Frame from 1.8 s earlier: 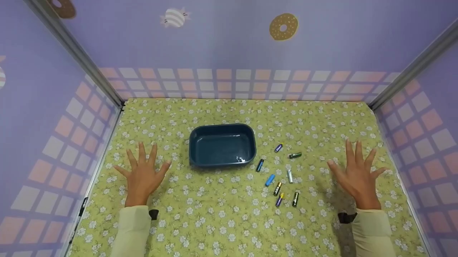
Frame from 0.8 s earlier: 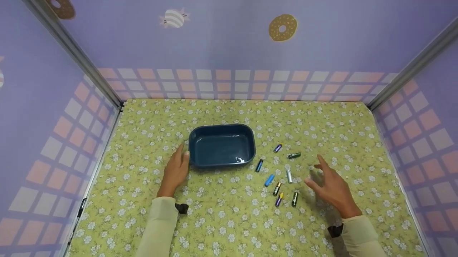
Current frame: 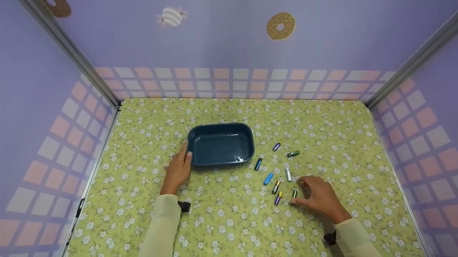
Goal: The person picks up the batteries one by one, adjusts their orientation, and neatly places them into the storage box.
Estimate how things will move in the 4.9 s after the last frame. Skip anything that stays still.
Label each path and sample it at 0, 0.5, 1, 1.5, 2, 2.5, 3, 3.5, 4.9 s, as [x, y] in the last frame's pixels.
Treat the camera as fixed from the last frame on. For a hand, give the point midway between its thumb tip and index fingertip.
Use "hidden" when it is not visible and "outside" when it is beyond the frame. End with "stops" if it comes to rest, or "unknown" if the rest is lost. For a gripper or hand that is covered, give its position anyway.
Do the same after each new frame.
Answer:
green and black battery: [294, 196] [294, 196] [294, 196] [294, 193] [291, 186] [287, 176] [274, 167] [256, 154] [214, 139]
right hand: [291, 187] [290, 194] [291, 196] [290, 193] [288, 185] [284, 174] [271, 166] [252, 153] [211, 139]

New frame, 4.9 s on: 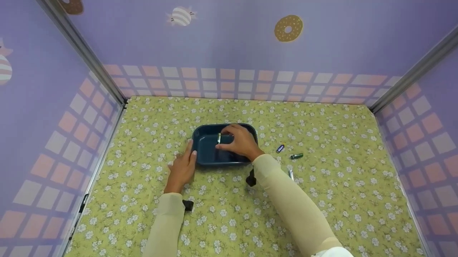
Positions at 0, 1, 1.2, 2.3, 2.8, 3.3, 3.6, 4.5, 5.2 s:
green and black battery: [219, 138] [201, 142] [201, 143] [200, 147] stops
right hand: [216, 138] [198, 141] [198, 142] [198, 146] [198, 146] [198, 146] [201, 142] [227, 115] [280, 111]

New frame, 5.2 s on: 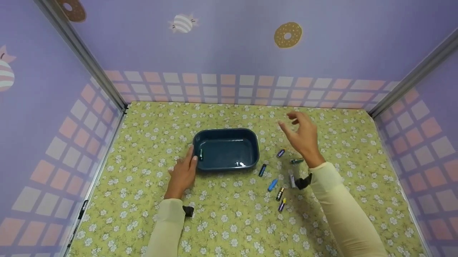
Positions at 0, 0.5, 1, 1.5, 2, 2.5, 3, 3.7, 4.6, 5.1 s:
right hand: [280, 116] [302, 131] [303, 143] [298, 152] [295, 156] [293, 157] [293, 158] [294, 158] [293, 155] [290, 152]

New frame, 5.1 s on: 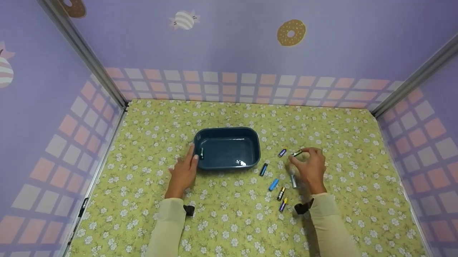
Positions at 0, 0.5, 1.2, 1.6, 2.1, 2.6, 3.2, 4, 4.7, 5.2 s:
green and black battery: [297, 153] [287, 149] [268, 143] [256, 140] [239, 141] [224, 143] [216, 146] [206, 150] stops
right hand: [292, 151] [282, 146] [263, 141] [252, 138] [235, 139] [221, 141] [212, 145] [203, 148] stops

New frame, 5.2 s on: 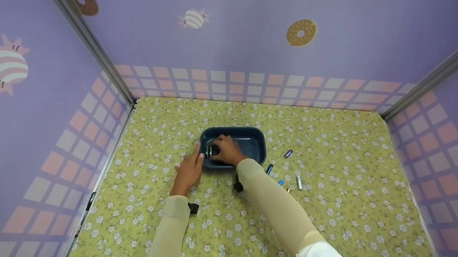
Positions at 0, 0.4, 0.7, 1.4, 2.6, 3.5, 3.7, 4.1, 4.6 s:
right hand: [207, 149] [207, 149] [207, 149] [220, 138] [284, 139] [296, 169] [296, 173] [295, 178] [294, 181]

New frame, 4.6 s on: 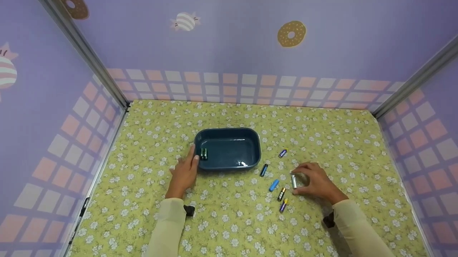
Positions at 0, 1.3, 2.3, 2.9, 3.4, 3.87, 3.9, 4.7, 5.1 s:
silver-white battery: [294, 181] [294, 181] [288, 174] [277, 165] [263, 154] [249, 147] [248, 147] [224, 145] [219, 147]
right hand: [289, 180] [288, 179] [282, 172] [273, 162] [258, 151] [243, 145] [242, 145] [220, 144] [215, 146]

